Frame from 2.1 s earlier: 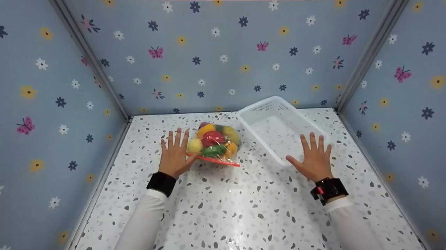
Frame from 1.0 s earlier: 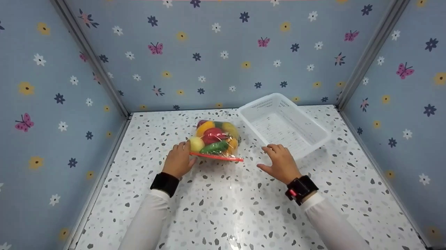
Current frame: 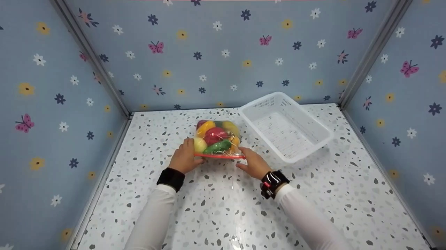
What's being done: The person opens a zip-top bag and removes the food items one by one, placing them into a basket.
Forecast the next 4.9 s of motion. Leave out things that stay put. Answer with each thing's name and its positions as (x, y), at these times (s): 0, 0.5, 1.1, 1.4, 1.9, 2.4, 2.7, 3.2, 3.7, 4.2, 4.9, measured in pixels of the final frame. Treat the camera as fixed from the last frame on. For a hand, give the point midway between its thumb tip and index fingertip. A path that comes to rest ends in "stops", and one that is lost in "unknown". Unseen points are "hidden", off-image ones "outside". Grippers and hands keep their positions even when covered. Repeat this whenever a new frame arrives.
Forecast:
clear zip-top bag with red seal: (218, 140) (219, 140) (225, 144) (224, 145) (225, 144) (227, 145) (228, 146) (228, 145) (228, 144) (225, 143) (222, 145)
green chili pepper: (218, 147) (220, 147) (227, 152) (229, 153) (232, 146) (235, 141) (236, 138) (235, 136) (234, 134) (231, 132) (238, 126)
red bell pepper: (217, 135) (217, 136) (224, 142) (226, 143) (228, 137) (229, 134) (229, 132) (228, 131) (227, 129) (224, 128) hidden
left hand: (195, 147) (197, 146) (203, 151) (200, 152) (195, 147) (199, 147) (197, 144) (197, 140) (194, 138) (194, 134) (194, 134)
right hand: (233, 153) (227, 151) (233, 154) (235, 152) (240, 150) (247, 145) (248, 142) (249, 138) (249, 134) (238, 126) (202, 132)

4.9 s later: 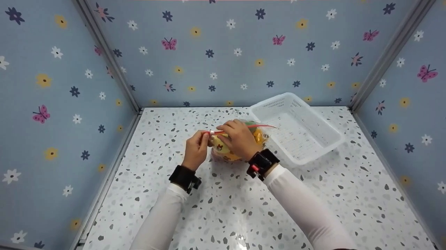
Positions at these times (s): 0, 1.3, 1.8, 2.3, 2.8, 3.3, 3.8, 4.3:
green chili pepper: (249, 125) (250, 126) (246, 130) (241, 134) (236, 137) (239, 136) (242, 134) (243, 134)
right hand: (213, 129) (213, 128) (222, 129) (227, 130) (235, 129) (241, 127) (250, 127) (257, 128)

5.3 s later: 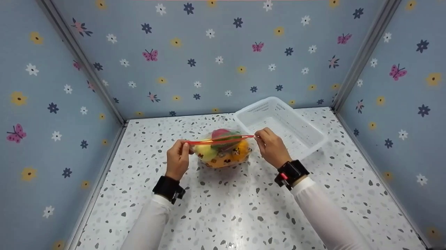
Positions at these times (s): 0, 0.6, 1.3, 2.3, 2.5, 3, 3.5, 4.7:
clear zip-top bag with red seal: (223, 149) (224, 151) (224, 152) (233, 166) (233, 168) (228, 166) stops
green chili pepper: (228, 141) (229, 142) (229, 144) (246, 174) (249, 176) (245, 177) (246, 177) (242, 172)
red bell pepper: (222, 135) (222, 137) (223, 138) (234, 158) stops
left hand: (184, 141) (196, 141) (198, 145) (215, 164) (225, 166) (230, 171) (226, 168) (221, 153)
right hand: (250, 134) (251, 136) (256, 139) (255, 149) (253, 151) (252, 152) (253, 151) (259, 151)

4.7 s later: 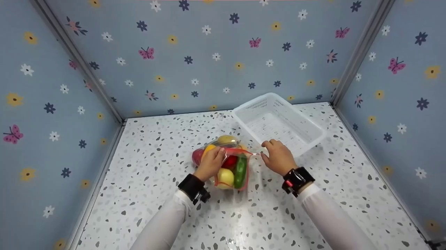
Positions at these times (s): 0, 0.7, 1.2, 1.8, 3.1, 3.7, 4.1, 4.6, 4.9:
white plastic basket: (278, 128) (281, 132) (284, 138) stops
green chili pepper: (240, 172) (240, 172) (240, 172) (240, 172) (241, 163) (244, 160) (249, 163) (260, 155) (269, 140)
right hand: (257, 147) (265, 156) (274, 164) (254, 157) (233, 156) (237, 154) (242, 163) (253, 157) (264, 142)

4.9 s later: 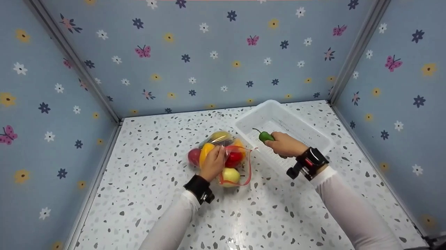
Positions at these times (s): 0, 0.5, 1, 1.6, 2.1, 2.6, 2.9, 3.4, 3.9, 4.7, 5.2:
green chili pepper: (268, 138) (275, 131) (272, 140) (271, 155) (273, 158) stops
right hand: (262, 140) (271, 134) (273, 142) (270, 155) (267, 153) (251, 136) (239, 149) (223, 158) (220, 155) (223, 154) (227, 154)

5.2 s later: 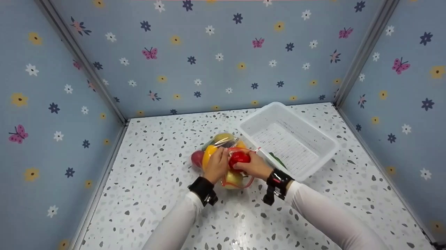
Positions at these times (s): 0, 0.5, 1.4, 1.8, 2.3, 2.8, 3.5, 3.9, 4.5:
red bell pepper: (240, 159) (246, 160) (278, 136) (283, 142) (285, 154) (290, 156) (297, 161) stops
right hand: (232, 156) (241, 158) (273, 135) (280, 140) (283, 157) unknown

